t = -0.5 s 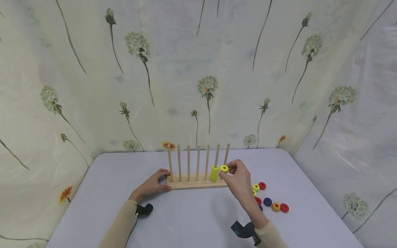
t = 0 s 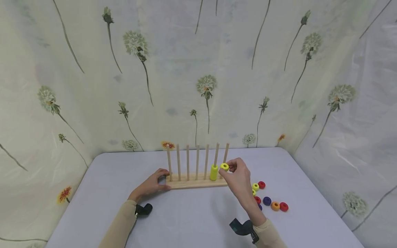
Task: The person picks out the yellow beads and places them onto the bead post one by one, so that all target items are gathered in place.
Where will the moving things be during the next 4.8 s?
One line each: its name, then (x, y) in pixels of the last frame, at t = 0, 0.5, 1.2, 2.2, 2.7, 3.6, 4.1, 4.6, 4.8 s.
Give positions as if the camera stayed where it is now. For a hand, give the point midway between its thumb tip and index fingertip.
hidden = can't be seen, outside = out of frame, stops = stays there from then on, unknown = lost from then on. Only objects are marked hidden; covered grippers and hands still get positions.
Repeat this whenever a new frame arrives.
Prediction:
yellow bead: (225, 167) (225, 157) (223, 145) (220, 142) (219, 141) (218, 143) (215, 164) stops
right hand: (231, 165) (231, 156) (228, 145) (225, 141) (225, 140) (225, 142) (225, 142) (223, 146) (222, 151)

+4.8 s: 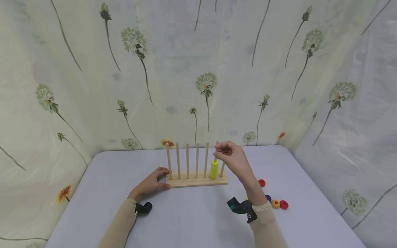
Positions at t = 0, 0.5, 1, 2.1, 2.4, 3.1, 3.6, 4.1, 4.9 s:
right hand: (222, 150) (228, 163) (241, 171) (263, 180) (263, 182) stops

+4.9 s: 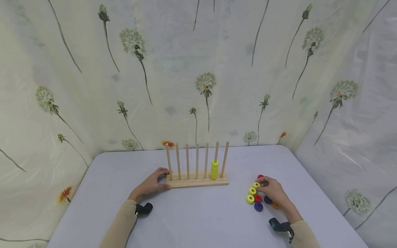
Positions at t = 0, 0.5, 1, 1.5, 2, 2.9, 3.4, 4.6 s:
yellow bead: (256, 185) (257, 183) (257, 179) (247, 176) (233, 173) (234, 164) (231, 166) (223, 145)
right hand: (262, 184) (262, 182) (261, 178) (252, 174) (239, 172) (240, 163) (237, 165) (230, 144)

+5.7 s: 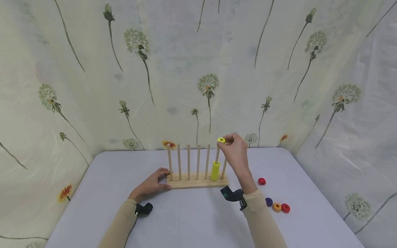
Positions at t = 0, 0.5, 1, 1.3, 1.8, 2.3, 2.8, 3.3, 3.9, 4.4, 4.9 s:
yellow bead: (221, 141) (220, 140) (216, 161) stops
right hand: (228, 140) (227, 140) (226, 140) (226, 140) (228, 140) (228, 143) (230, 155) (242, 167) (254, 179) (259, 185) (258, 188)

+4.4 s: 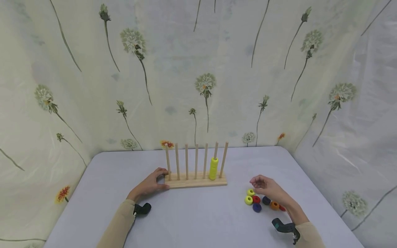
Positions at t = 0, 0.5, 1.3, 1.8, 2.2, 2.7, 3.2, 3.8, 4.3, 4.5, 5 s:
yellow bead: (251, 192) (251, 192) (250, 191) (250, 191) (250, 190) (253, 187) (256, 183) (258, 179) (257, 177) (257, 177) (249, 174)
right hand: (257, 184) (256, 187) (254, 188) (255, 189) (255, 188) (258, 185) (260, 181) (261, 178) (261, 175) (261, 174) (253, 173)

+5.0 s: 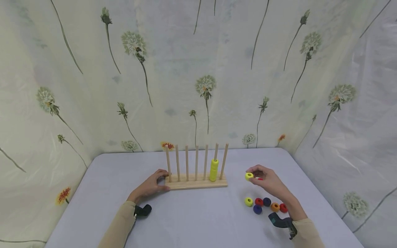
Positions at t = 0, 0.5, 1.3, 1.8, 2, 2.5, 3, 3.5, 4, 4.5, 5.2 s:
yellow bead: (249, 176) (239, 174) (227, 171) (229, 165) (229, 164) (227, 160) (224, 148) (221, 142) (219, 140) (218, 140) (215, 157)
right hand: (253, 174) (244, 173) (233, 169) (234, 164) (235, 163) (233, 159) (230, 147) (227, 141) (225, 140) stops

